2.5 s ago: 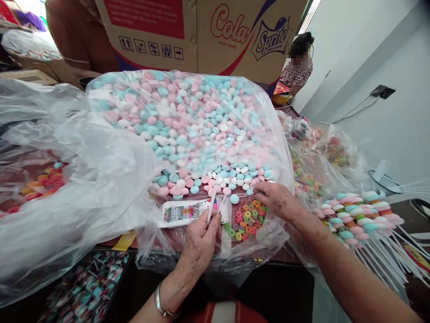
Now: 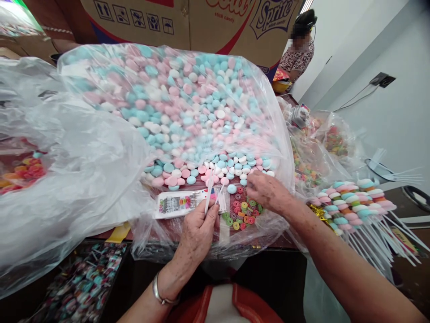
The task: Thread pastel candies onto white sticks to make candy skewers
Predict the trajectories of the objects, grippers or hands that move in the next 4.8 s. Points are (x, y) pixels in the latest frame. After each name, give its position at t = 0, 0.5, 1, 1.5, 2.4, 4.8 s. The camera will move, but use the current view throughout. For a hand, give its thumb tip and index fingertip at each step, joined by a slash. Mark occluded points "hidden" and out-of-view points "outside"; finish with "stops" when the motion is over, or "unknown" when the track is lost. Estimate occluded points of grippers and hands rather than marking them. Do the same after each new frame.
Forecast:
bunch of white sticks: (208, 196) (207, 197) (207, 198) (207, 197) (207, 197) (210, 205)
right hand: (250, 189)/(249, 191) (261, 208)/(262, 215) (260, 210)/(253, 213) (264, 193)/(256, 195) (253, 200)/(245, 201) unknown

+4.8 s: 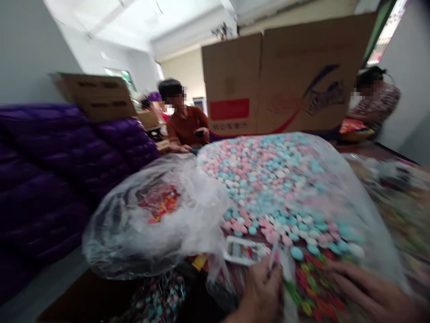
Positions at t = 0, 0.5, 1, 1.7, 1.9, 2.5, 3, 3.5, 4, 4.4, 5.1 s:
bunch of white sticks: (273, 255) (270, 242) stops
left hand: (278, 265)/(283, 276) (281, 258)/(282, 271) (282, 258)/(284, 270) (281, 258)/(283, 269) stops

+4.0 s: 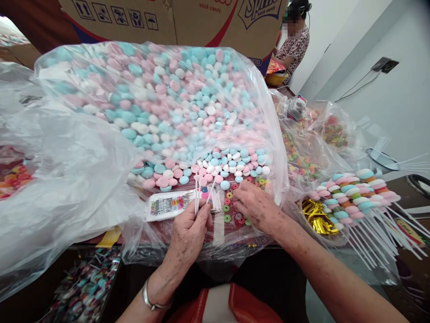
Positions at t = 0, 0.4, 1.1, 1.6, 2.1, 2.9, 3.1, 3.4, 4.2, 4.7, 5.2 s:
bunch of white sticks: (198, 196) (197, 196) (198, 195) (202, 205) (204, 201) (200, 196) (200, 195) (200, 195) (199, 196) (212, 197) (213, 198)
white skewer stick: hidden hidden hidden hidden hidden hidden hidden hidden (212, 190) (225, 190) (225, 191)
blue pastel candy: hidden hidden hidden hidden hidden (223, 185) (223, 185) (223, 184) (224, 180) (236, 175) (235, 175)
left hand: (209, 206)/(211, 214) (207, 205)/(210, 214) (208, 206)/(210, 212) (206, 215)/(208, 225) (205, 215)/(210, 223) (208, 207)/(212, 211) (208, 207)/(212, 214) (208, 207)/(212, 214) (208, 206)/(211, 213) (212, 209)/(217, 209) (213, 209)/(218, 208)
right hand: (238, 198)/(237, 203) (260, 195)/(256, 196) (260, 204)/(255, 208) (176, 187)/(173, 193) (173, 163)/(172, 165) (242, 181)/(236, 180) (239, 179)/(232, 175) (227, 185)/(220, 185) (230, 181)/(225, 179) (239, 173)/(239, 169) (238, 172)/(238, 169)

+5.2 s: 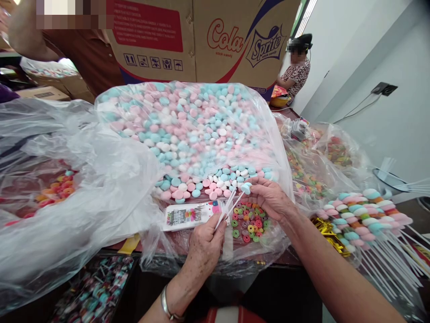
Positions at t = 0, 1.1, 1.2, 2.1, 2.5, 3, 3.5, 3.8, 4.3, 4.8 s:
bunch of white sticks: (224, 211) (220, 211) (218, 211) (215, 211) (216, 210) (222, 211) (225, 210) (218, 211) (209, 208) (208, 208)
white skewer stick: (235, 205) (234, 196) (231, 199) (228, 201) (229, 200) (235, 203) (234, 207) (230, 205) (222, 202) (222, 202)
blue pastel candy: (245, 190) (226, 208) (222, 213) (223, 210) (224, 210) (228, 214) (230, 215) (226, 212) (219, 209) (218, 208)
blue pastel candy: (247, 186) (228, 204) (227, 204) (225, 206) (225, 206) (231, 209) (232, 210) (228, 208) (220, 205) (220, 204)
red candy ring: hidden hidden hidden hidden hidden (246, 190) (241, 198) (231, 203) (223, 199) (222, 199)
left hand: (225, 222)/(228, 222) (221, 222)/(226, 223) (221, 221)/(225, 227) (222, 219)/(223, 229) (221, 219)/(223, 228) (224, 222)/(226, 231) (224, 223)/(226, 232) (222, 221)/(225, 229) (217, 219)/(220, 226) (217, 218)/(219, 221)
right hand: (248, 188)/(247, 184) (234, 210)/(222, 199) (233, 211)/(222, 200) (248, 200)/(245, 205) (247, 202)/(242, 203) (246, 190)/(246, 188) (242, 200)/(238, 195) (240, 194)/(232, 188) (236, 187)/(230, 185) (233, 190)/(228, 192)

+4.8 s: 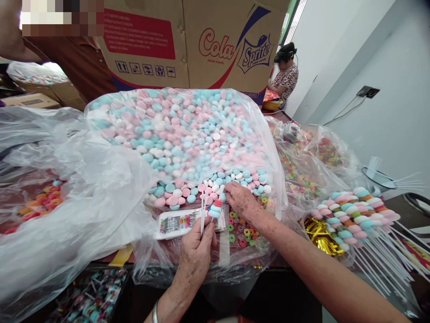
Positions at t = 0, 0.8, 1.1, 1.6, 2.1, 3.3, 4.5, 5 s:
bunch of white sticks: (203, 214) (207, 216) (215, 212) (215, 212) (215, 214) (206, 213) (220, 216) (217, 215)
white skewer stick: (217, 207) (221, 205) (226, 208) (225, 207) (224, 209) (219, 208) (227, 213) (224, 213)
blue pastel candy: (214, 214) (217, 214) (222, 217) (221, 217) (221, 217) (216, 216) (224, 221) (222, 220)
blue pastel candy: (216, 209) (219, 210) (224, 212) (223, 212) (223, 212) (217, 211) (226, 216) (224, 216)
red candy ring: (218, 204) (221, 204) (227, 207) (225, 207) (225, 207) (219, 206) (229, 212) (226, 210)
pale pastel candy: hidden (230, 190) (235, 192) (233, 192) (230, 196) (221, 201) (231, 207) (228, 206)
blue pastel candy: hidden (232, 185) (237, 187) (235, 188) hidden (222, 196) (232, 203) (230, 202)
left hand: (213, 224)/(215, 227) (216, 224)/(218, 231) (218, 226)/(221, 233) (217, 227)/(220, 236) (217, 226)/(219, 236) (214, 224)/(215, 238) (219, 229)/(223, 234) (218, 227)/(221, 238)
right hand: (228, 194)/(223, 197) (230, 190)/(228, 187) (239, 190)/(238, 186) (236, 191)/(232, 183) (235, 198)/(226, 190) (244, 208)/(243, 210) (237, 198)/(236, 191) (239, 201)/(231, 197)

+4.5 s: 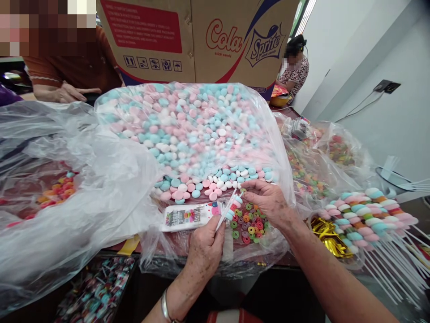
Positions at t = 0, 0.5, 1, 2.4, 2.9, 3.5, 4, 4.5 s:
bunch of white sticks: (224, 212) (222, 210) (220, 208) (197, 210) (195, 211) (203, 207) (217, 206) (217, 205)
white skewer stick: (232, 209) (229, 209) (227, 210) (212, 204) (210, 204) (216, 204) (226, 207) (224, 206)
blue pastel candy: (228, 216) (226, 215) (224, 216) (210, 211) (208, 210) (214, 210) (224, 214) (221, 213)
blue pastel candy: (230, 212) (228, 211) (226, 212) (211, 206) (210, 206) (216, 206) (226, 209) (223, 208)
red candy ring: (233, 207) (230, 206) (227, 208) (212, 201) (210, 201) (217, 201) (228, 205) (225, 204)
pale pastel candy: (235, 203) (232, 202) (229, 204) (214, 196) (212, 195) (219, 196) (230, 200) (227, 199)
blue pastel candy: (237, 199) (234, 198) (231, 201) (214, 191) (213, 191) (220, 192) (231, 197) (229, 196)
green candy ring: (242, 191) (237, 194) hidden (215, 186) (213, 187) (221, 187) (234, 192) (231, 191)
pale pink pastel candy: hidden hidden hidden hidden hidden (230, 184) (240, 182) (234, 185)
left hand: (223, 224)/(227, 230) (222, 222)/(225, 233) (221, 221)/(224, 232) (212, 218)/(214, 226) (211, 218)/(213, 225) (215, 218)/(217, 229) (221, 222)/(221, 235) (220, 220)/(222, 233)
right hand: (242, 194)/(241, 187) (244, 198)/(236, 193) (242, 205)/(228, 197) (241, 194)/(233, 192) (221, 190)/(216, 189) (229, 187)/(229, 185) (239, 184)/(242, 180) (235, 188)/(230, 180)

